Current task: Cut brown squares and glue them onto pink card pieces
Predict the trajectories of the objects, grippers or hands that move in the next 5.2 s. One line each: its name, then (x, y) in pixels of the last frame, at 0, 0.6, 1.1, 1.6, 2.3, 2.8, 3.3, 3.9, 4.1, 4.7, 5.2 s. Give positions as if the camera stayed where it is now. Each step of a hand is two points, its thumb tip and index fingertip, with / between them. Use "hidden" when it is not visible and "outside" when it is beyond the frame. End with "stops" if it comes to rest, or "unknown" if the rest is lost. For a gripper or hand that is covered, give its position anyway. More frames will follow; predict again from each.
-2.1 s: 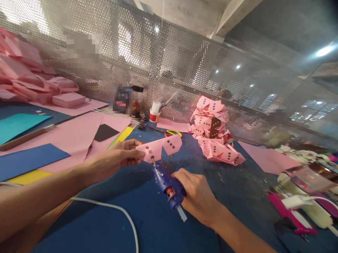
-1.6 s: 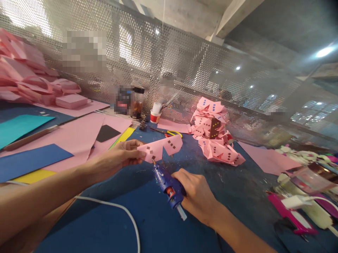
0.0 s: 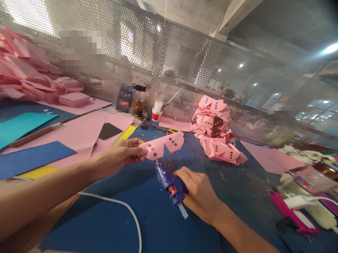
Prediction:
blue hot glue gun: (172, 184) (171, 184) (171, 185) (170, 186) (170, 186) (169, 186) (170, 186) (171, 184) (175, 180) (198, 168) (196, 171)
right hand: (178, 186)/(173, 181) (179, 186)/(173, 181) (177, 186)/(174, 181) (177, 187)/(173, 182) (177, 187)/(173, 180) (178, 188)/(173, 181) (176, 187)/(173, 181) (177, 185)/(174, 180) (183, 181)/(177, 175) (204, 175)/(200, 168) (199, 173)/(198, 169)

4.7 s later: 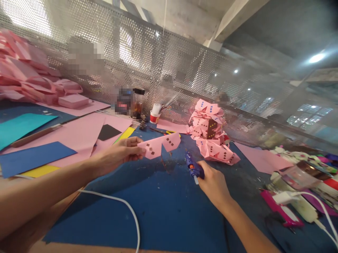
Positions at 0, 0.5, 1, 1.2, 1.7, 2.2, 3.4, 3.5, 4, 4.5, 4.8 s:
pink card glasses with brown squares: (160, 144) (161, 146) (161, 145) (161, 145) (161, 145) (162, 146) (169, 160) (169, 161) (170, 163) (171, 166) (172, 170)
blue hot glue gun: (194, 167) (192, 170) (194, 167) (193, 167) (192, 168) (193, 170) (201, 177) stops
right hand: (199, 174)/(196, 167) (195, 172)/(193, 168) (200, 174)/(197, 167) (197, 172)/(198, 167) (195, 173)/(197, 168) (194, 175)/(195, 169) (198, 160)/(196, 153) (197, 160)/(195, 154) (202, 157)/(198, 153) (204, 155)/(199, 147) (204, 155)/(199, 150)

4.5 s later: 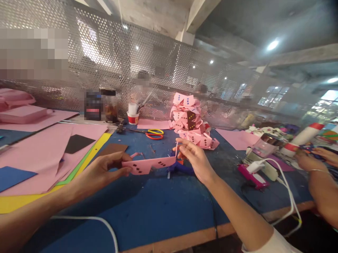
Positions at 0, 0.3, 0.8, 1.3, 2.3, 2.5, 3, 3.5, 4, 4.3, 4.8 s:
pink card glasses with brown squares: (151, 164) (152, 168) (151, 164) (149, 163) (148, 161) (150, 166) (149, 163) (146, 169) stops
left hand: (132, 170)/(131, 170) (133, 171)/(132, 170) (131, 168)/(130, 168) (130, 166)/(129, 165) (132, 165)/(131, 166) (133, 168)/(132, 168) (127, 163)/(135, 148) (126, 156)/(133, 150) stops
right hand: (181, 146)/(177, 140) (181, 146)/(177, 142) (184, 146)/(181, 150) (184, 147)/(181, 151) (182, 149)/(179, 140) (175, 157)/(169, 149) (174, 160)/(170, 160) (174, 162)/(169, 163) stops

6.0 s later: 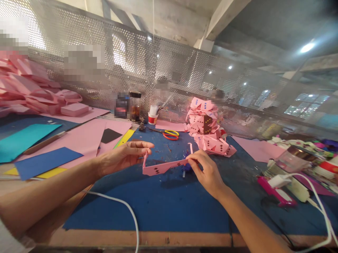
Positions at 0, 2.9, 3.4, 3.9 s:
pink card glasses with brown squares: (166, 167) (214, 133) stops
right hand: (191, 161)/(187, 160) (230, 128)/(228, 127) (211, 139)/(207, 137) (205, 147)/(201, 143)

